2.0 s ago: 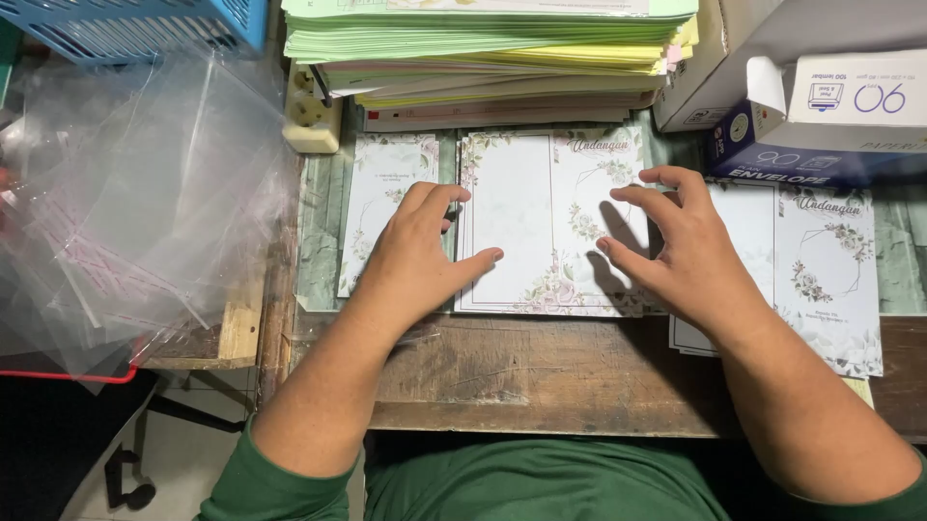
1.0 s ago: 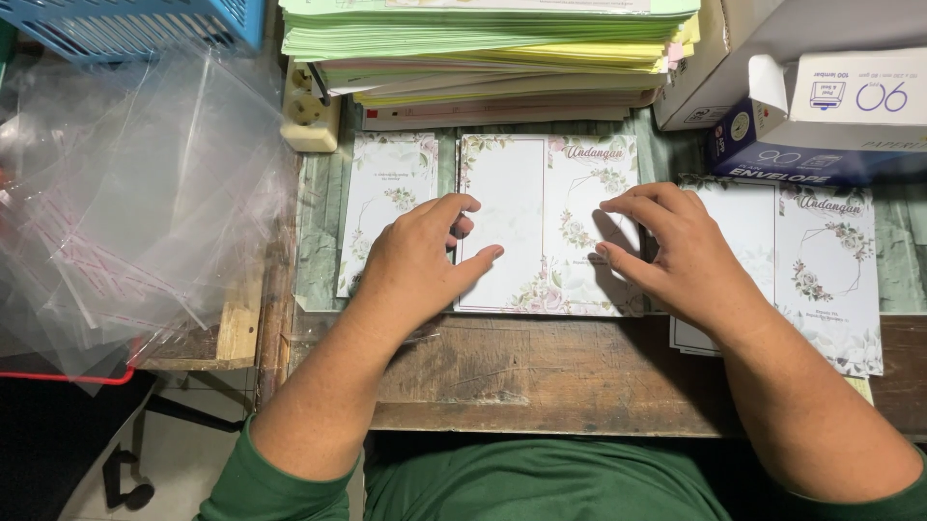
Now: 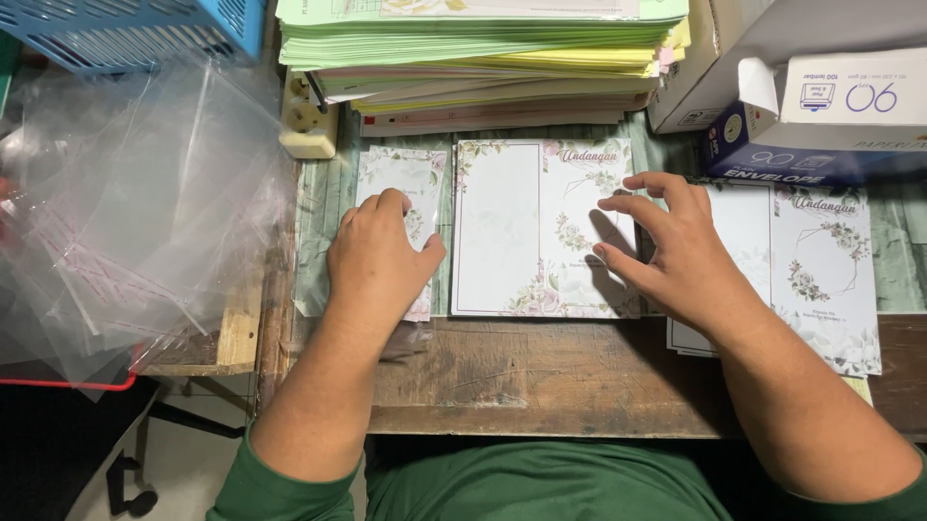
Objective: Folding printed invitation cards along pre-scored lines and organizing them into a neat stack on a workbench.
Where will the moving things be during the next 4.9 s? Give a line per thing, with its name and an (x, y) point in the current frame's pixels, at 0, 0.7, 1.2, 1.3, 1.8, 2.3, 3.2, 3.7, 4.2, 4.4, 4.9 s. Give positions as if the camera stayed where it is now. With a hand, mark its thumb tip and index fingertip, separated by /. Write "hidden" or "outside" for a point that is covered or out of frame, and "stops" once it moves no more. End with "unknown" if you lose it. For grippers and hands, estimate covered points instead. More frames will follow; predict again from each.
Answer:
floral invitation card: (397, 232) (483, 185) (563, 192) (563, 204) (592, 182) (583, 198) (467, 144) (524, 146) (567, 224) (577, 255) (584, 206)
clear plastic sleeve: (397, 243) (487, 175) (552, 149) (547, 151) (569, 143) (567, 156) (561, 135) (546, 123) (549, 129) (555, 160) (431, 200)
left hand: (431, 242)/(403, 214) (443, 234)/(461, 219) (454, 210)/(442, 170) (395, 182)/(362, 123) (419, 185)/(419, 178) (378, 189)/(445, 215) (363, 169)/(362, 137) (378, 195)/(376, 146) (468, 208)/(458, 201) (423, 214)/(394, 133) (414, 195)/(359, 109)
right hand: (600, 249)/(603, 208) (645, 221)/(594, 222) (651, 223)/(653, 210) (655, 217)/(652, 203) (678, 195)/(689, 188) (674, 201)/(682, 185) (710, 167)/(724, 149) (686, 188)/(708, 134) (632, 252)/(632, 205) (656, 255)/(657, 218) (658, 223)/(647, 189)

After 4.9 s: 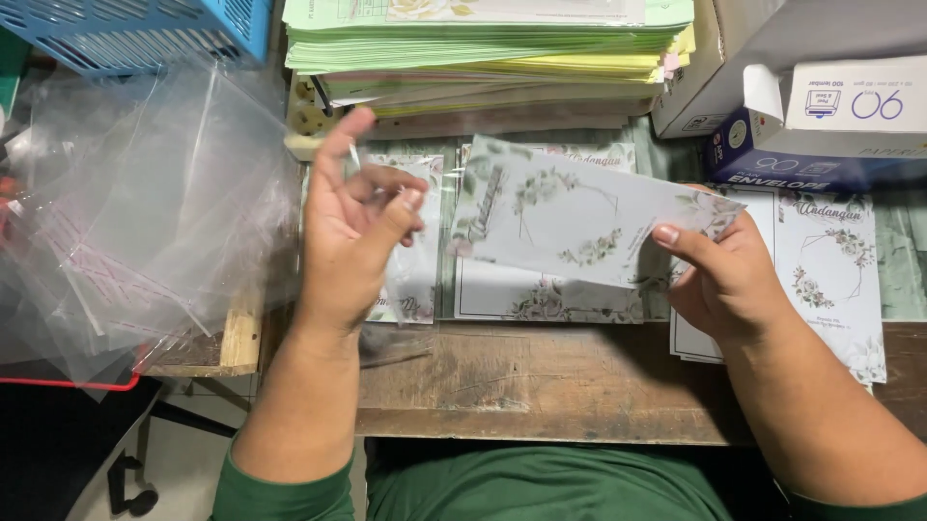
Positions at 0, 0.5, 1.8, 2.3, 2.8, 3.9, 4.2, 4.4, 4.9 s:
floral invitation card: (587, 214) (608, 171) (614, 169) (574, 138) (482, 253) (544, 198) (570, 205) (563, 180) (629, 142)
clear plastic sleeve: (435, 210) (183, 171) (172, 217) (174, 205) hidden hidden hidden hidden hidden
left hand: (418, 203)/(363, 117) (106, 172)/(111, 166) (265, 195)/(231, 180) (513, 280)/(509, 224) (520, 362)/(529, 292) (489, 225)/(475, 206) (485, 230)/(478, 225) (465, 209)/(449, 210) (526, 293)/(516, 218)
right hand: (661, 232)/(650, 197) (673, 200)/(691, 192) (703, 193)/(696, 199) (643, 239)/(648, 198) (587, 290)/(571, 236) (630, 256)/(626, 236) (643, 242)/(638, 233) (653, 219)/(659, 200) (647, 223)/(663, 187)

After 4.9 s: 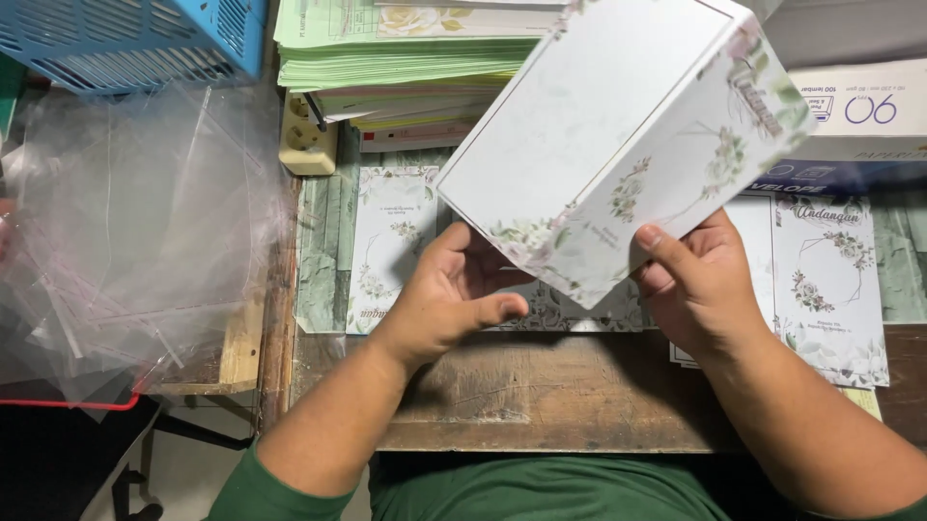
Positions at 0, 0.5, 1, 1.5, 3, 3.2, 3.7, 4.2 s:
floral invitation card: (623, 152) (565, 235) (561, 248) (562, 251) (554, 221) (558, 226) (558, 217) (563, 216)
left hand: (522, 306)/(512, 230) (447, 243)/(455, 209) (503, 262)/(500, 236) (503, 256)/(449, 291) (463, 237)/(410, 255) (467, 240)/(470, 220) (461, 234)/(449, 220) (463, 235)/(449, 215)
right hand: (644, 232)/(659, 194) (680, 250)/(670, 189) (629, 264)/(626, 229) (624, 254)/(624, 238) (656, 232)/(660, 211) (660, 227)/(659, 209) (660, 227)/(671, 195) (665, 221)/(685, 201)

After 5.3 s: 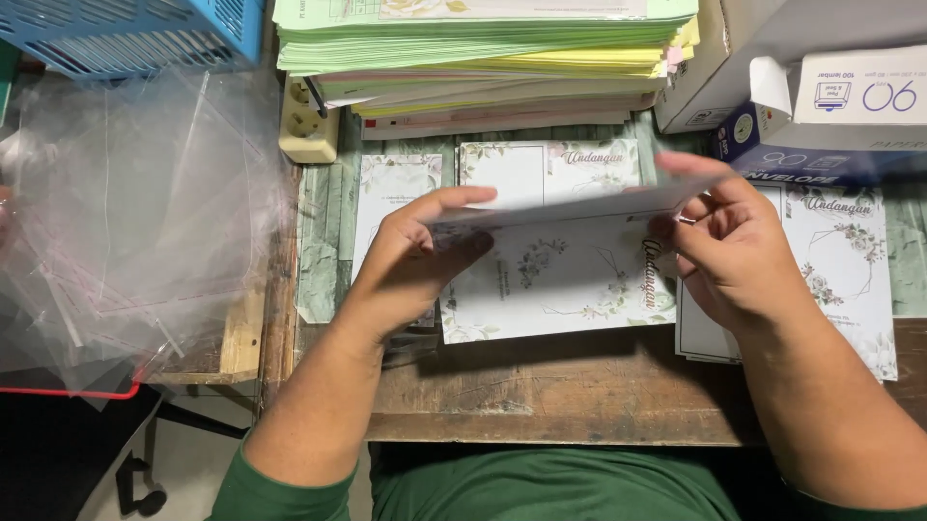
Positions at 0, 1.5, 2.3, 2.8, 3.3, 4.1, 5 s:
floral invitation card: (384, 195) (384, 195) (384, 195) (384, 195) (384, 195) (397, 239) (399, 212)
clear plastic sleeve: (380, 203) (380, 203) (380, 203) (380, 203) (380, 203) (394, 248) (398, 226)
left hand: (489, 249)/(498, 205) (481, 248)/(464, 192) (483, 241)/(461, 200) (487, 245)/(471, 204) (492, 247)/(470, 202) (445, 238)/(372, 174) (359, 195)/(378, 145)
right hand: (658, 228)/(661, 166) (623, 250)/(627, 196) (607, 256)/(613, 209) (601, 260)/(598, 218) (603, 260)/(599, 218) (615, 250)/(620, 192) (618, 242)/(624, 187)

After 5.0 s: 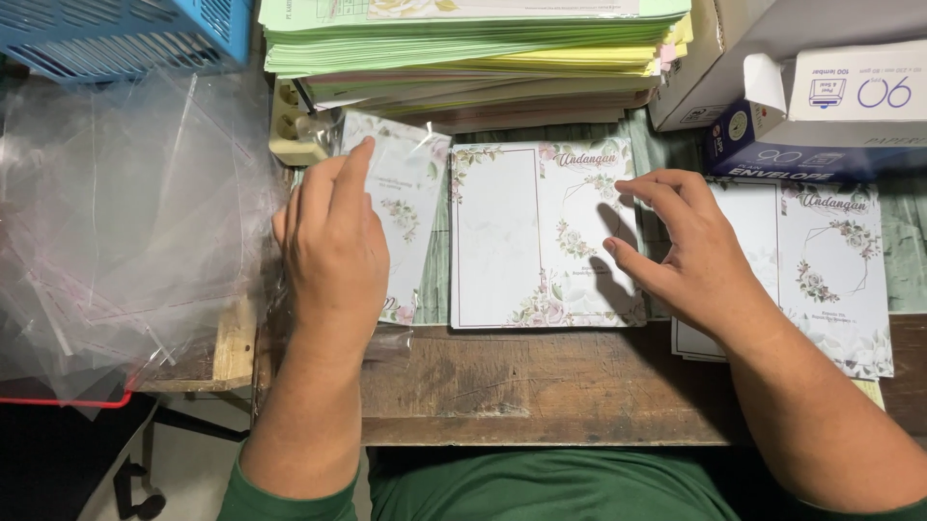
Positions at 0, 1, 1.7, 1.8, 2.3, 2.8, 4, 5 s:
floral invitation card: (388, 220) (597, 182) (580, 199) (575, 197) (353, 88) (559, 311) (540, 182) (518, 202)
clear plastic sleeve: (387, 234) (588, 144) (579, 182) (576, 174) (411, 86) (593, 195) (200, 208) (119, 250)
left hand: (352, 199)/(369, 148) (417, 195)/(407, 181) (462, 233)/(456, 211) (451, 217)/(449, 219) (297, 193)/(315, 148) (482, 248)/(479, 250) (200, 175)/(160, 173) (457, 262)/(416, 138)
right hand: (614, 244)/(619, 188) (717, 180)/(752, 162) (701, 189)/(734, 163) (701, 188)/(728, 163) (749, 157)/(786, 135) (658, 240)/(639, 220) (617, 261)/(628, 200) (616, 263)/(620, 187)

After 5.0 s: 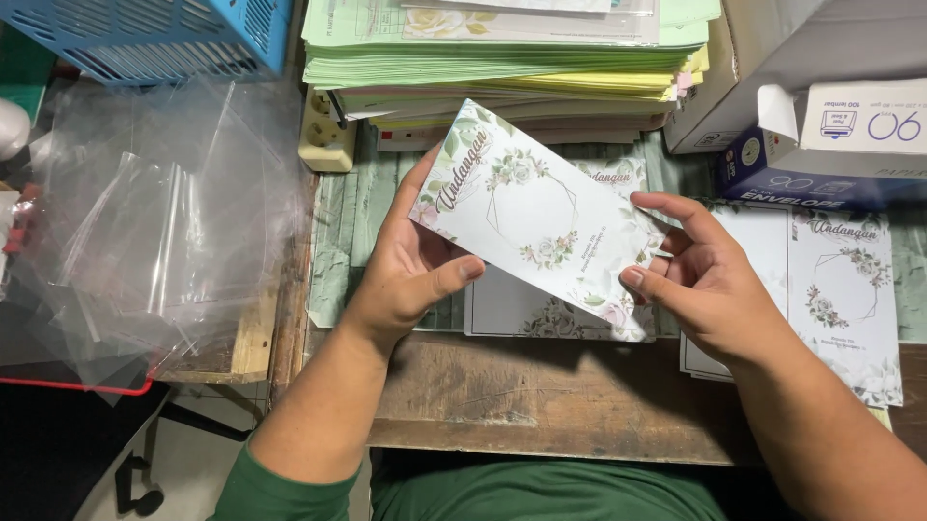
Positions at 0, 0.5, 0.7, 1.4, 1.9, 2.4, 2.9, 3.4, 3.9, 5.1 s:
floral invitation card: (539, 211) (509, 256) (507, 270) (515, 242) (574, 209) (558, 243) stops
left hand: (478, 266)/(443, 147) (508, 326)/(531, 328) (514, 339)/(538, 331) (491, 327)/(516, 327) (505, 249)/(451, 157) (510, 273)/(463, 174) (555, 345)/(559, 303) stops
right hand: (629, 276)/(634, 203) (615, 304)/(603, 243) (601, 315)/(584, 266) (595, 316)/(577, 289) (642, 252)/(656, 255) (630, 271)/(634, 204) (622, 275)/(620, 235) (585, 245)/(579, 200) (544, 196)/(556, 150) (545, 199)/(556, 145)

